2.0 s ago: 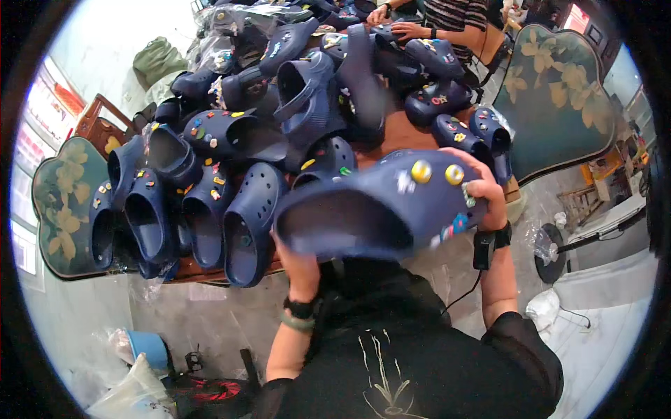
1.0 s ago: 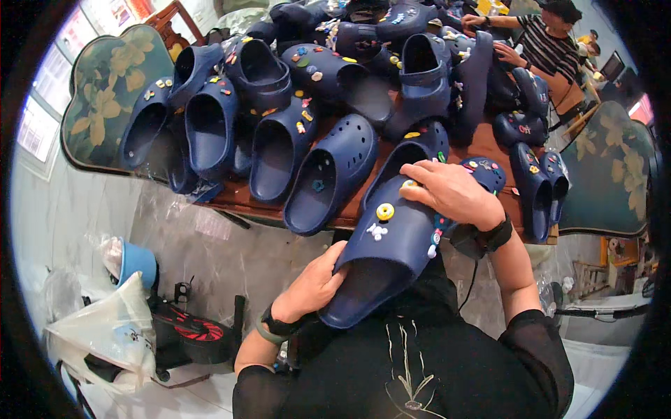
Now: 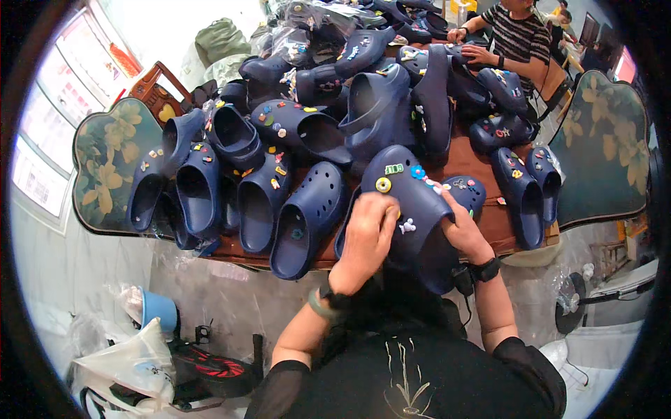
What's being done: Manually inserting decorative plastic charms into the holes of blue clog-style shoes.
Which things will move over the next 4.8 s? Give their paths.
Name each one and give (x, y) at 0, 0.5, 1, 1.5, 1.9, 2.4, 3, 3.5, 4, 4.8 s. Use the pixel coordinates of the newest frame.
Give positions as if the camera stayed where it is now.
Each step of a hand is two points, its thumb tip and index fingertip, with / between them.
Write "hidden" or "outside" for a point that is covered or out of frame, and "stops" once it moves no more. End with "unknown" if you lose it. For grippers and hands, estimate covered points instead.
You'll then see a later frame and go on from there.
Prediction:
round yellow charm: (384, 184) hidden hidden hidden hidden hidden hidden (304, 234) stops
round yellow charm: (397, 209) (391, 210) (382, 213) hidden hidden hidden hidden (297, 247) stops
white bunny charm: (407, 225) (402, 222) (394, 228) (407, 212) (414, 215) (415, 210) (407, 203) (405, 209) hidden hidden
green lettered charm: (394, 169) (394, 166) (390, 168) (397, 159) (401, 158) (405, 159) (396, 154) (397, 159) (403, 161) (406, 161)
left hand: (396, 213)/(394, 207) (395, 169)/(388, 173) (388, 162)/(376, 180) (410, 195)/(400, 192) (419, 196)/(399, 193) (406, 193)/(396, 201) (298, 225)/(291, 235) (381, 227)/(382, 209) (431, 203)/(417, 209) (422, 198)/(410, 214)
right hand: (439, 215)/(431, 183) (433, 216)/(428, 184) (431, 217)/(427, 190) (429, 208)/(419, 195) (437, 208)/(428, 198) (436, 210)/(427, 201) (429, 205)/(419, 195) (428, 211)/(418, 202) (431, 209)/(424, 203) (433, 212)/(427, 200)

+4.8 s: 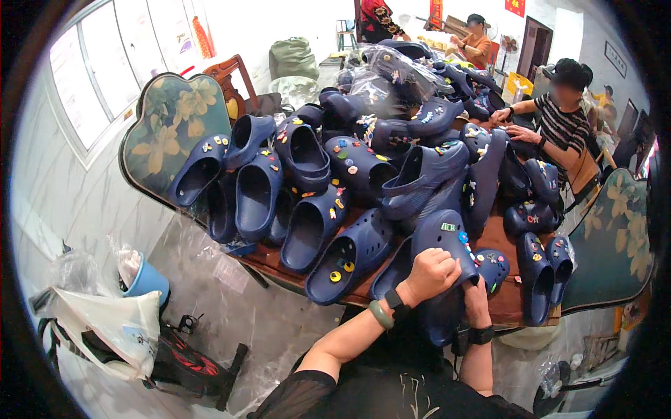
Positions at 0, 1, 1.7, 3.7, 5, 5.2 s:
navy clog with charm holes: (445, 267) (433, 269) (422, 275) (321, 317) (298, 325) (304, 324)
green lettered charm: (449, 226) (441, 220) (455, 247) (336, 271) (289, 282) (294, 280)
left hand: (460, 261)/(447, 272) (347, 253)/(341, 252) (383, 281)/(403, 256) (300, 340)/(294, 311) (283, 350)/(275, 332) (278, 344)/(271, 327)
right hand: (460, 276)/(457, 265) (453, 267)/(448, 255) (449, 272)/(455, 258) (322, 317)/(341, 312) (272, 332)/(297, 325) (274, 328)/(300, 323)

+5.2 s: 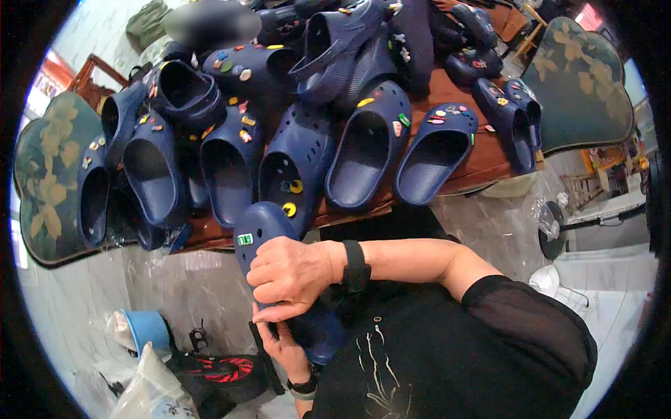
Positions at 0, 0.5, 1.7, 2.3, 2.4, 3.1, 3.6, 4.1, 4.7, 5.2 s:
navy clog with charm holes: (287, 283) (286, 280) (408, 213) (414, 194) (414, 194) (361, 176) (399, 190) (444, 208) (456, 212) (448, 196)
green lettered charm: (245, 240) (238, 229) (426, 180) (443, 150) (445, 145) (458, 118) (458, 147) hidden hidden hidden
left hand: (278, 318)/(259, 304) (275, 310)/(259, 294) (337, 268)/(352, 226) (360, 232)/(382, 189) (360, 232)/(382, 188) (321, 236)/(313, 187) (340, 243)/(352, 195) (380, 245)/(406, 216) (400, 244)/(431, 218) (397, 244)/(401, 196)
right hand: (259, 316)/(282, 292) (238, 283)/(274, 273) (444, 213)/(422, 151) (436, 154)/(440, 139) (437, 148)/(440, 138) (463, 120)/(452, 117) (461, 147)/(453, 143) (482, 204)/(482, 184) (489, 208)/(492, 188) (501, 216)/(503, 198)

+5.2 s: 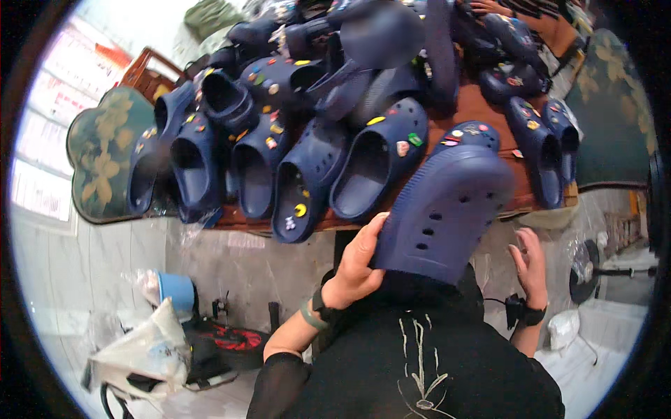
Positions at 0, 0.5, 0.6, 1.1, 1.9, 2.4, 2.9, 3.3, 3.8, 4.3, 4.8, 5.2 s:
navy clog with charm holes: (440, 222) (533, 248) (513, 215) (261, 90) stops
navy clog with yellow, green and pink charms: (380, 159) (380, 159) (380, 159) (380, 159) (380, 159) (380, 159) (380, 159) (380, 159) (389, 172) stops
navy clog with pink, white and red charms: (467, 138) (467, 138) (467, 138) (467, 138) (467, 138) (453, 171) (452, 162) (458, 165) (456, 175) stops
navy clog with yellow and orange charms: (536, 151) (536, 151) (536, 151) (536, 151) (536, 151) (542, 138) (534, 140) (535, 146) (538, 151) stops
small pink and white charm: (517, 153) (517, 153) (517, 153) (517, 153) (517, 153) (517, 153) (517, 153) hidden hidden hidden (413, 128) (412, 128)
left hand: (384, 259)/(387, 216) (461, 253)/(477, 237) (442, 233)/(449, 194) (245, 107)/(239, 81) (246, 126)/(223, 111) (414, 235)/(426, 205) (418, 220)/(432, 194) (427, 218)/(430, 193) (409, 186)/(400, 190) (417, 191)/(409, 191) (414, 193)/(407, 194) (413, 192)/(405, 194)
right hand: (513, 250)/(518, 231) (515, 250)/(520, 212) (503, 257)/(517, 215) (480, 291)/(481, 268) (494, 175)/(503, 167) (531, 170)/(538, 172) (519, 156)/(531, 146) (515, 166)/(512, 154) (514, 139)/(512, 131) (425, 134)/(422, 130) (424, 145)/(418, 138) (422, 137)/(418, 134)

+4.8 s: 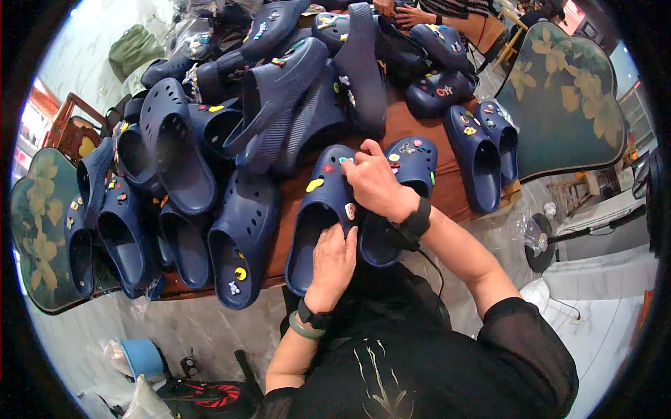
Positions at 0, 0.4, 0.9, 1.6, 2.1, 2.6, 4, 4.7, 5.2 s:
navy clog with yellow, green and pink charms: (321, 215) (322, 215) (324, 217) (330, 210) (438, 110) (438, 120) stops
navy clog with pink, white and red charms: (396, 204) (396, 204) (396, 204) (403, 200) (461, 233) (385, 211) (330, 221) (325, 224) (330, 222)
small pink and white charm: (344, 162) (342, 162) (344, 163) (362, 161) (482, 100) (473, 90) stops
green oval charm: (432, 178) hidden hidden hidden (497, 218) hidden (370, 217) stops
left hand: (354, 231)/(347, 232) (353, 230)/(345, 232) (358, 228)/(349, 230) (350, 234)/(342, 232) (437, 139)/(426, 117) (367, 243)/(353, 191) (364, 221)/(366, 209) (352, 215)/(351, 221) (352, 216)/(346, 223)
right hand: (357, 177)/(349, 171) (354, 168)/(348, 166) (359, 170)/(353, 171) (427, 193)/(435, 164) (489, 235)/(494, 206) (407, 222)/(421, 187) (369, 218)/(367, 209) (359, 213)/(357, 207) (359, 220)/(362, 213)

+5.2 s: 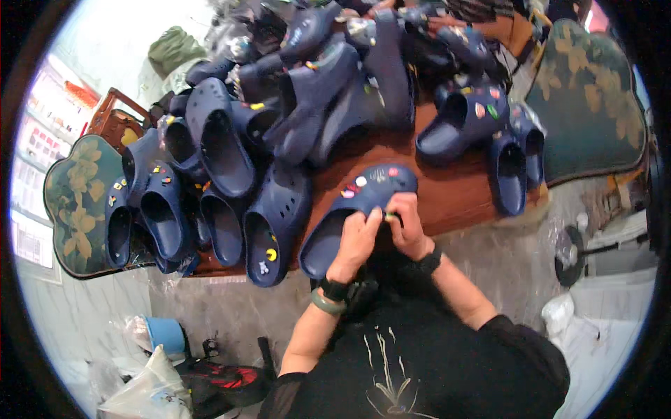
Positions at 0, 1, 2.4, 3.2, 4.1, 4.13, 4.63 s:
navy clog with pink, white and red charms: (356, 218) (362, 215) (362, 212) (357, 221) (360, 222) (360, 223) (331, 249)
left hand: (377, 214)/(372, 221) (391, 205)/(392, 216) (395, 209)/(393, 208) (372, 216)/(379, 221) (377, 213)/(381, 205) (378, 211)/(383, 205) (159, 347)/(169, 341)
right hand: (383, 218)/(386, 211) (400, 207)/(404, 205) (401, 208)/(405, 212) (388, 223)/(393, 229) (392, 184)/(393, 176) (392, 181)/(394, 176) (438, 281)/(430, 181)

